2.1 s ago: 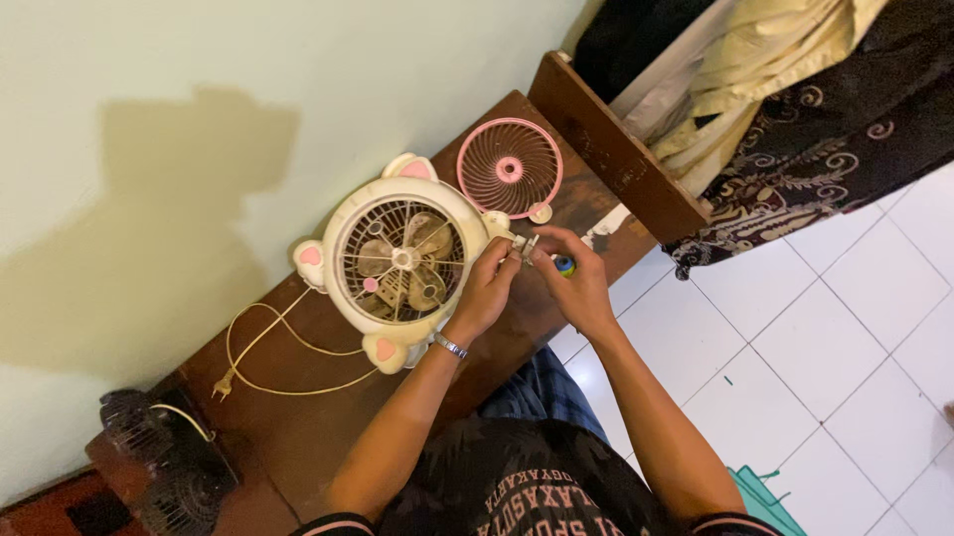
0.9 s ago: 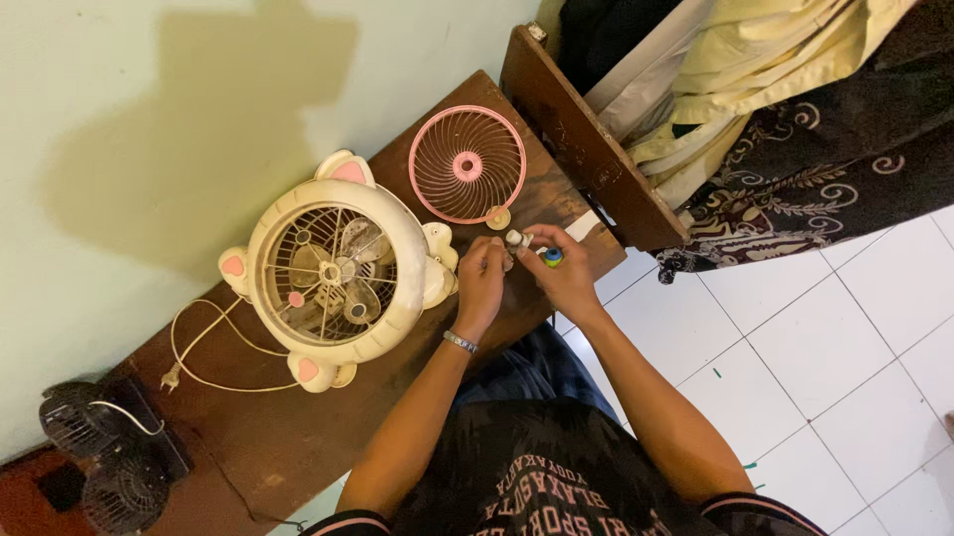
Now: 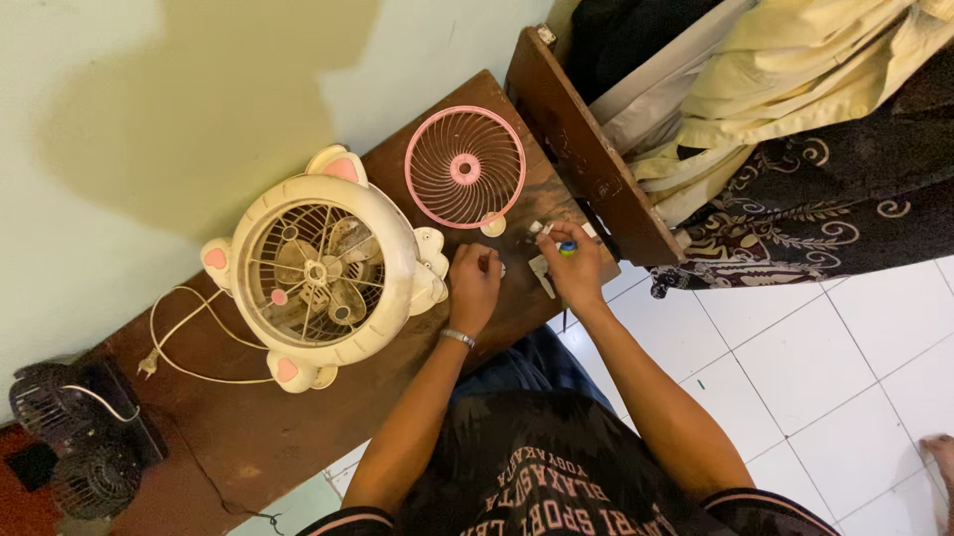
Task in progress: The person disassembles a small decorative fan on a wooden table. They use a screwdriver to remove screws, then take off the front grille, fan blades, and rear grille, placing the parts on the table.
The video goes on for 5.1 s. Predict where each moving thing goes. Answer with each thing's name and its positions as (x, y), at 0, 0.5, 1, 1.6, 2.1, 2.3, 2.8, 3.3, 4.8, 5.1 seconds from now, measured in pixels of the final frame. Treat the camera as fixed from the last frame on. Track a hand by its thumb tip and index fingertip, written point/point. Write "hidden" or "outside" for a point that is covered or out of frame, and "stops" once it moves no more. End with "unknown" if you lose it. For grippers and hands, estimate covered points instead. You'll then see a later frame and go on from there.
green-handled screwdriver: (566, 261) (567, 277) (564, 280) (564, 279) (558, 277) (557, 278) (565, 274) (561, 279) (558, 303) (564, 302)
small white plastic hub: (540, 228) (537, 232) (531, 236) (529, 251) (519, 257) (514, 264) (520, 258) stops
left hand: (495, 255)/(492, 260) (482, 242)/(478, 239) (521, 255)/(511, 227) (520, 266)/(520, 243) (514, 271)/(508, 248) (508, 260)/(503, 249) (514, 271)/(517, 244) (515, 278)/(508, 253) (519, 276)/(513, 257) (503, 266)/(504, 250)
right hand: (541, 237)/(547, 227) (543, 242)/(545, 232) (539, 247)/(543, 231) (532, 257)/(530, 244) (523, 269)/(520, 249) (517, 273)/(515, 250) (526, 267)/(525, 243) (524, 268)/(522, 248) (533, 261)/(527, 250) (534, 267)/(531, 247)

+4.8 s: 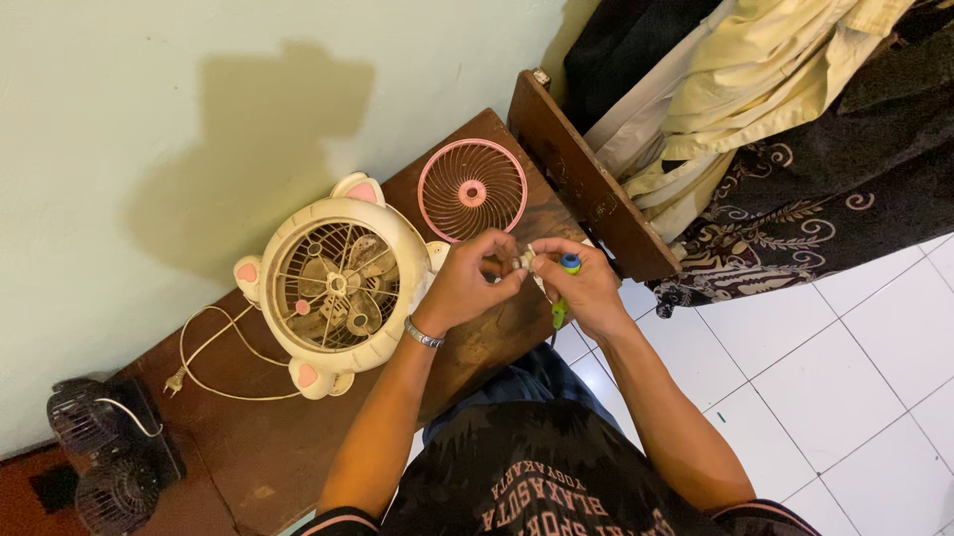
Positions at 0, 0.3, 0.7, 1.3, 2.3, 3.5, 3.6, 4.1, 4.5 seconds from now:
green-handled screwdriver: (562, 301) (567, 298) (565, 296) (564, 294) (560, 287) (563, 278) (557, 277) (523, 280) (495, 287)
small white plastic hub: (525, 259) (524, 257) (527, 252) (528, 248) (525, 251) (512, 234) stops
left hand: (523, 275)/(516, 257) (507, 267)/(507, 252) (498, 263)/(493, 256) (478, 254)/(479, 248) (460, 242)/(465, 245) (459, 230)/(450, 232) (447, 232)/(442, 229) (368, 289)/(366, 279) (333, 305)/(331, 295)
right hand: (535, 262)/(529, 253) (536, 266)/(532, 249) (539, 262)/(536, 242) (541, 262)/(537, 241) (525, 265)/(533, 257) (582, 249)/(577, 237) (581, 248)/(574, 237) (555, 252)/(555, 247) (544, 262)/(549, 258)

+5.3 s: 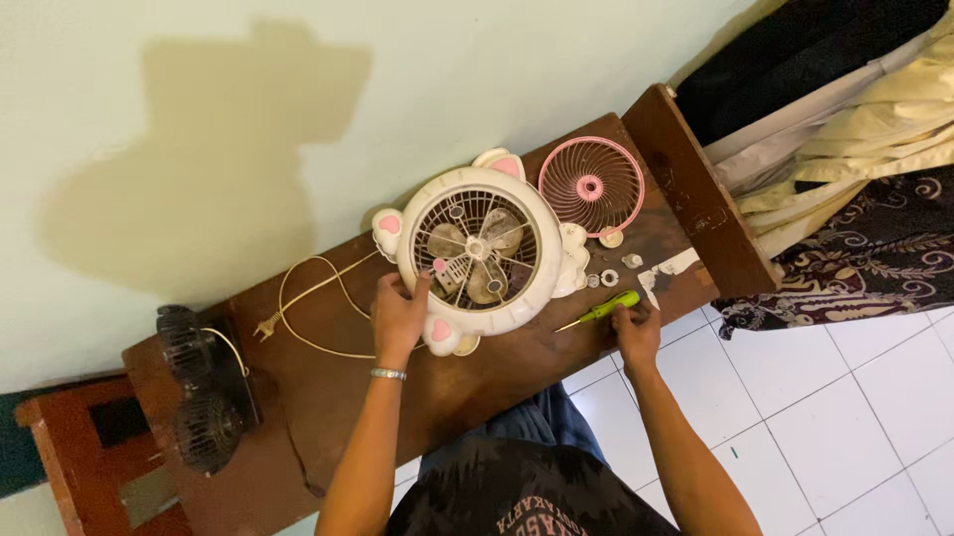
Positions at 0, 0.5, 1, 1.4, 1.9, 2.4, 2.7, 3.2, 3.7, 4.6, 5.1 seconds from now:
white cat-eared front fan cover: (477, 249) (481, 247) (398, 290) (381, 347) (378, 368) (396, 349) (387, 354) stops
black twin fan: (206, 390) (206, 390) (206, 390) (206, 390) (206, 390) (206, 390) (206, 390) (197, 415) (200, 416) (235, 384) (251, 374)
left hand: (428, 276)/(402, 280) (425, 271)/(407, 279) (345, 337)/(338, 343) (339, 391)/(330, 396) (331, 413)/(321, 417) (350, 385)/(340, 387) (344, 385)/(335, 387) (258, 443)/(194, 464) (288, 422)/(250, 436) (315, 393)/(284, 389) (366, 372)/(350, 356)
right hand: (619, 307)/(635, 301) (610, 313)/(628, 309) (609, 312)/(627, 302) (600, 302)/(609, 291) (593, 304)/(600, 294) (595, 294)/(603, 279) (564, 295)/(571, 278) (451, 311)/(452, 291) (392, 331)/(387, 311) (403, 331)/(400, 316) (466, 321)/(461, 308)

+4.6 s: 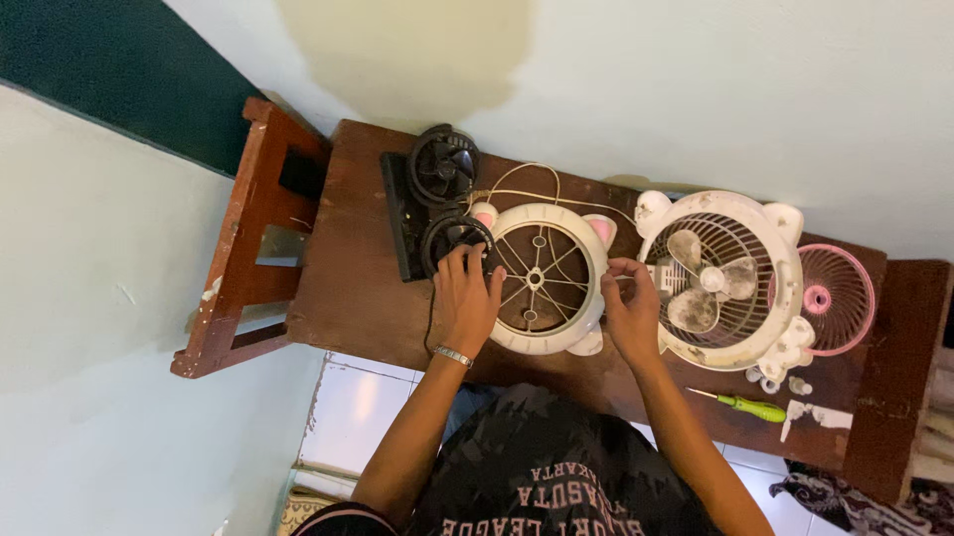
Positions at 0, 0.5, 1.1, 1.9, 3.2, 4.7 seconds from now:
left hand: (501, 267)/(481, 244) (569, 286)/(564, 263) (642, 304)/(642, 285) (651, 298)/(652, 282) (652, 290)/(636, 290) (638, 296)/(625, 296)
right hand: (605, 278)/(611, 264) (666, 313)/(670, 299) (749, 340)/(752, 332) (773, 329)/(786, 318) (726, 325)/(728, 327) (755, 299)/(760, 295)

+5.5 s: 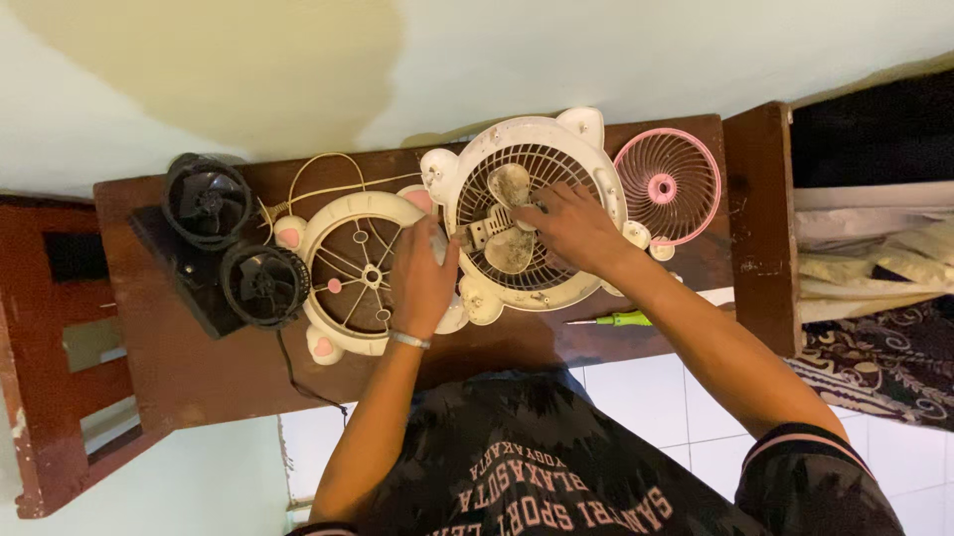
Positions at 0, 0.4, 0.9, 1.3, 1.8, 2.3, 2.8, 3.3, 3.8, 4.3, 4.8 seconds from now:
left hand: (456, 239)/(435, 219) (487, 219)/(492, 213) (488, 206)/(490, 208) (487, 206)/(489, 209) (481, 220)/(484, 215) (483, 213)/(486, 211) (510, 220)/(491, 216) (518, 253)/(494, 225) (522, 253)/(495, 222) (521, 252)/(495, 224) (524, 245)/(497, 235)
right hand: (547, 237)/(516, 215) (553, 250)/(518, 221) (549, 243)/(518, 224) (543, 236)/(520, 224) (549, 251)/(520, 229) (541, 235)/(526, 224) (580, 226)/(589, 189) (542, 263)/(558, 200) (538, 241)/(535, 217) (534, 254)/(537, 218) (532, 247)/(535, 214)

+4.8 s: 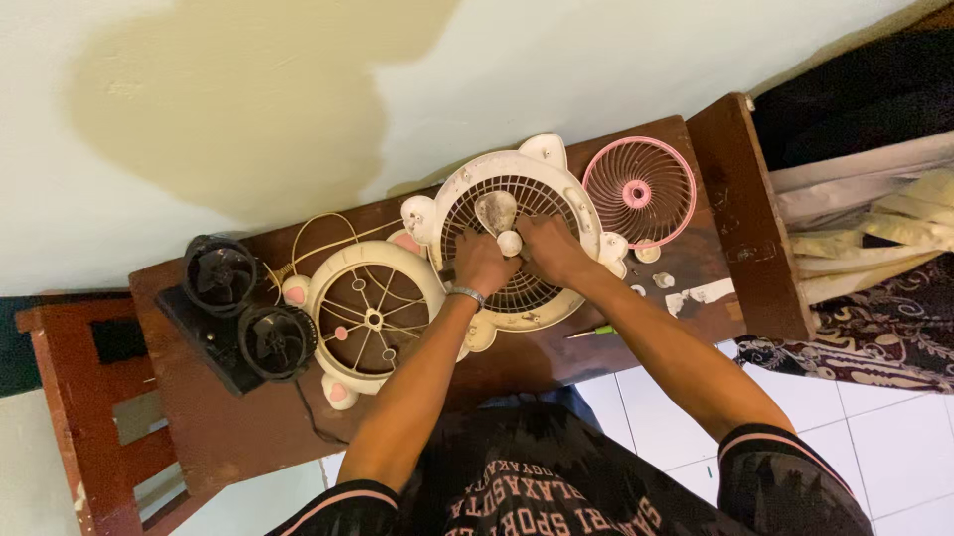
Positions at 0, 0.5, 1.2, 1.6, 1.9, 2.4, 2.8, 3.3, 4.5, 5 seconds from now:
three-blade fan propeller: (508, 243) (506, 231) (494, 220) (505, 223) (510, 227) (543, 236) (577, 239) (626, 254) (686, 308) (681, 268)
left hand: (519, 264)/(493, 259) (519, 254)/(505, 247) (506, 241)/(499, 241) (511, 245)/(498, 244) (528, 251)/(509, 246) (473, 206)/(463, 216) (484, 247)/(476, 250) (489, 265)/(476, 256) stops
right hand: (526, 264)/(523, 234) (524, 257)/(526, 224) (541, 260)/(549, 187) (543, 267)/(545, 194) (540, 276)/(544, 218) (567, 283)/(562, 251) (619, 281)/(581, 264) (670, 307)/(621, 276) (724, 363)/(675, 324) (651, 307)/(703, 292)

